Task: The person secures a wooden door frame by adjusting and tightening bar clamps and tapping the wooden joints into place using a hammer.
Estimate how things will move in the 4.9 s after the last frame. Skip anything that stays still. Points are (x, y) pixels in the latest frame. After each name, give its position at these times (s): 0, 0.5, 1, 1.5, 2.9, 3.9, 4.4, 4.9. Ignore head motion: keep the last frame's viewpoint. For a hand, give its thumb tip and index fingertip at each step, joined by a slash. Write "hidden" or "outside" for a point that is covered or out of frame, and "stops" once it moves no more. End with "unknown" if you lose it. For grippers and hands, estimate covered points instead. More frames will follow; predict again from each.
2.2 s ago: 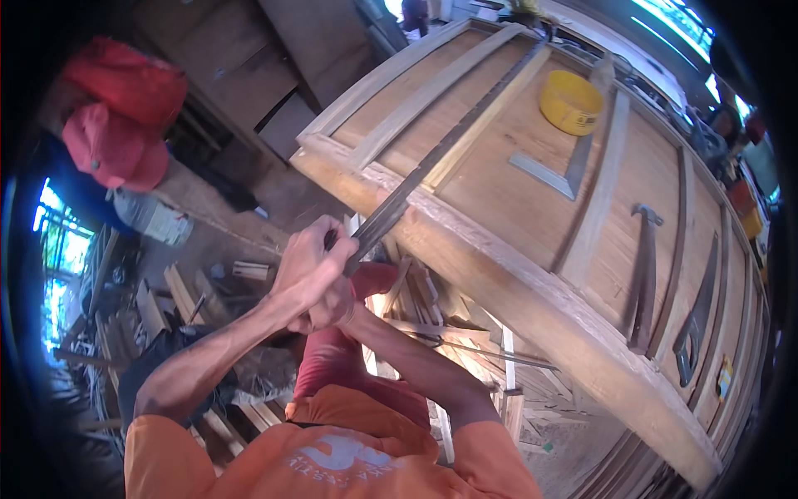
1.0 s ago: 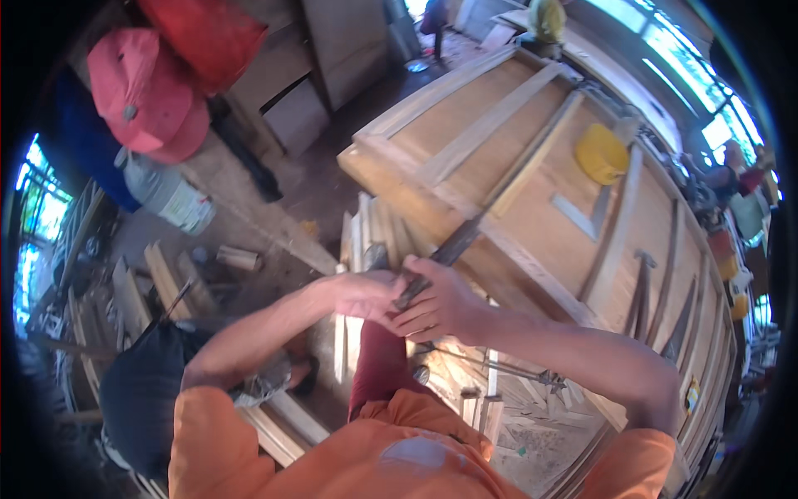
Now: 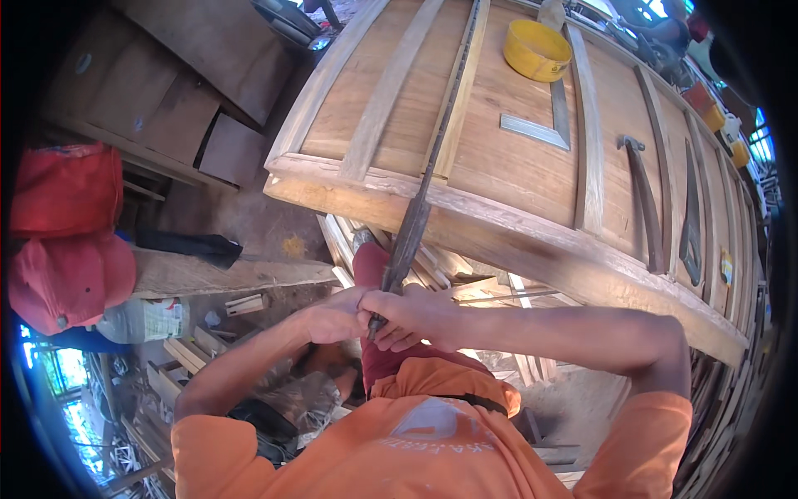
long metal bar clamp: (428, 178) (427, 169) (415, 173) (409, 166) (426, 174) (420, 181) (425, 168) (423, 175)
claw hammer with wooden handle: (645, 197) (645, 197) (645, 197) (645, 197) (645, 197) (481, 188) (539, 173) (537, 190)
left hand: (377, 337)/(401, 322) (402, 336)/(406, 311) (416, 339)/(390, 291) (422, 332)/(372, 301) (416, 211)/(347, 167) (411, 233)/(366, 180) (411, 235)/(375, 188) (415, 228)/(393, 226)
right hand: (361, 303)/(369, 325) (388, 308)/(384, 330) (401, 319)/(370, 311) (408, 325)/(370, 315) (639, 161)/(662, 156) (518, 220)/(534, 211) (563, 198)/(564, 213) (567, 227)/(568, 208)

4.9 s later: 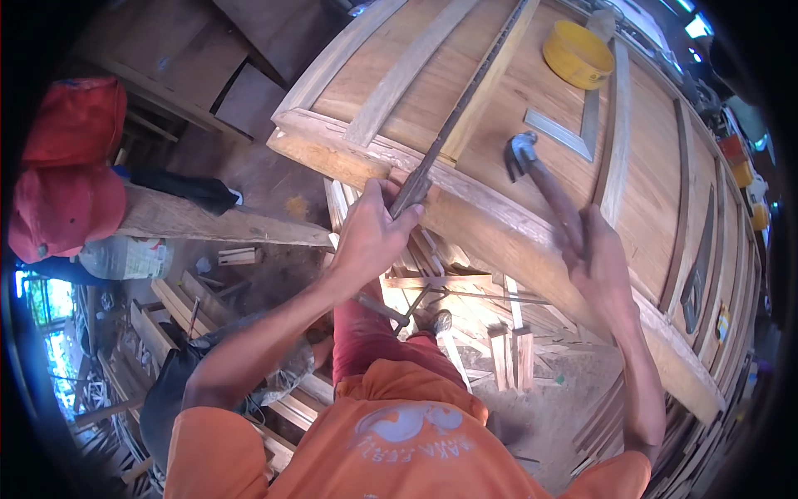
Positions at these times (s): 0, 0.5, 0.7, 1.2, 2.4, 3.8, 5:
long metal bar clamp: (434, 152) (440, 148) (446, 146) (441, 141) (432, 159) (431, 162) (429, 168)
claw hammer with wooden handle: (551, 193) (541, 195) (542, 192) (529, 188) (514, 276) (518, 290) (555, 308)
left hand: (414, 205)/(392, 200) (419, 200)/(406, 193) (423, 200)/(411, 194) (421, 204)/(413, 214) (410, 183)/(407, 220) (414, 199)/(396, 214) (320, 230)/(356, 223)
right hand: (575, 239)/(581, 219) (537, 236)/(558, 218) (539, 238)/(558, 220) (530, 233)/(554, 219) (509, 301)/(543, 280) (517, 316)/(553, 288) (577, 337)/(582, 326)

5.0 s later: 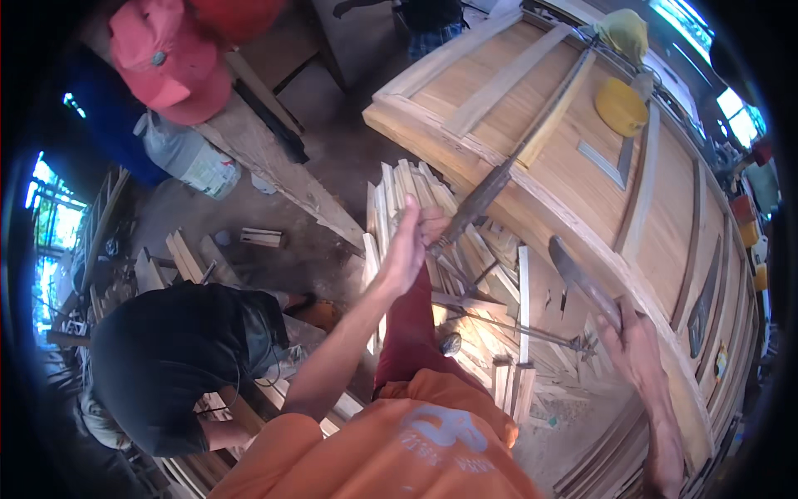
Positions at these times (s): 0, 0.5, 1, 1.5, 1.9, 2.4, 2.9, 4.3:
long metal bar clamp: (514, 156) (517, 156) (515, 154) (508, 158) (509, 151) (515, 155) (513, 158) (526, 142)
claw hammer with wooden handle: (594, 293) (582, 293) (595, 253) (602, 211) stops
left hand: (411, 185)/(431, 197) (473, 206)/(427, 179) (442, 268)/(486, 264) (472, 227)/(491, 255) (468, 230)/(488, 252) (468, 233)/(489, 249) (462, 249)/(479, 261) (482, 192)/(492, 162)
right hand: (612, 318)/(616, 309) (605, 326)/(611, 310) (612, 278)/(625, 263) (533, 222)/(544, 198) (410, 272)/(410, 243) (409, 279)/(421, 248) (479, 255)/(504, 236) (477, 265)/(433, 289)

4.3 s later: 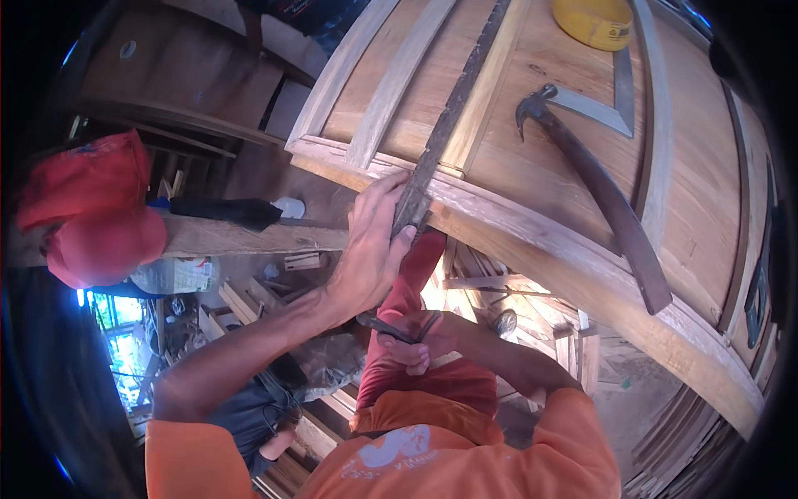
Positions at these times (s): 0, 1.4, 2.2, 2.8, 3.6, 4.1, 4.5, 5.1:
long metal bar clamp: (436, 142) (432, 151) (428, 164) (425, 168) (431, 154) (433, 157) (433, 160) (424, 153)
left hand: (407, 228)/(409, 183) (400, 235)/(402, 187) (372, 309)/(348, 249) (355, 280)/(362, 268) (401, 303)/(398, 286) (384, 306)/(404, 305) (350, 303)/(367, 309) (383, 247)/(375, 236)
right hand: (433, 307)/(388, 344) (406, 348)/(363, 339) (374, 289)/(356, 306) (415, 240)/(385, 240) (399, 251)/(392, 248) (433, 247)/(414, 244) (429, 239)/(415, 231) (407, 231)/(387, 219)

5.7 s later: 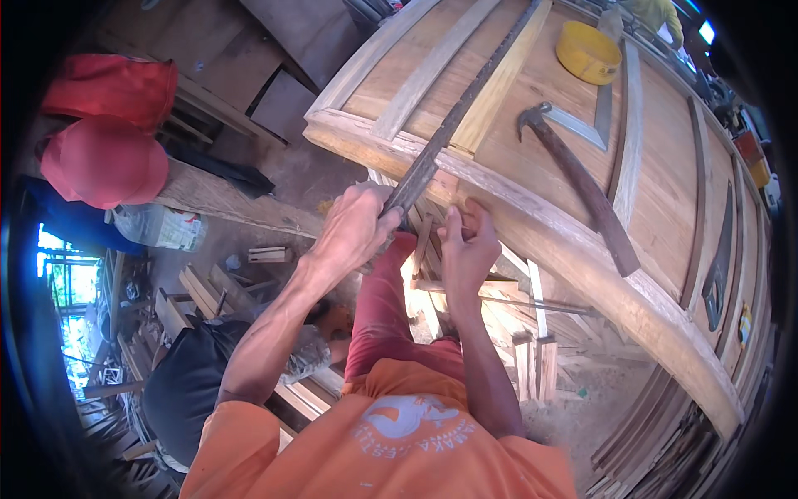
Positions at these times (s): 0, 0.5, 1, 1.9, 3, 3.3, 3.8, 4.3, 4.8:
long metal bar clamp: (439, 140) (420, 136) (430, 127) (448, 105) stops
claw hammer with wooden handle: (581, 182) (581, 182) (581, 182) (529, 283) (494, 293) (529, 241) (522, 243) (455, 296) (432, 303)
left hand: (395, 212)/(387, 203) (379, 198)/(372, 188) (388, 193)/(375, 197) (512, 99)/(499, 59) (509, 106)/(488, 73) (509, 106)/(492, 74) (509, 103)/(483, 64) stops
right hand: (448, 204)/(458, 198) (432, 179)/(440, 193) (472, 184)/(482, 191) (533, 301)/(577, 279) (478, 311)/(534, 286) (512, 270)/(560, 266) (518, 259)/(564, 244) (468, 335)/(488, 333) (449, 328)/(449, 336)

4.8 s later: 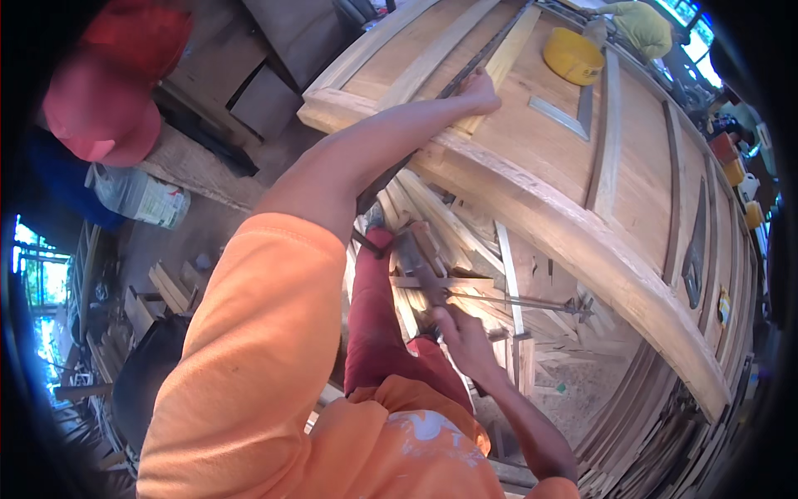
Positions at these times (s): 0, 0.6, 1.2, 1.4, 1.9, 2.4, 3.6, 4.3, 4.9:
claw hammer with wooden handle: (428, 281) (490, 239) (482, 279) (513, 225) (478, 261) (446, 322) (449, 322) (466, 285) (551, 301)
right hand: (446, 305)/(443, 317) (491, 269)/(531, 246) (487, 290)/(523, 262) (505, 249)/(545, 240) (479, 282)/(520, 260) (486, 293)/(517, 272) (471, 302)/(509, 284) (469, 297)/(515, 281) (550, 321)/(587, 308)

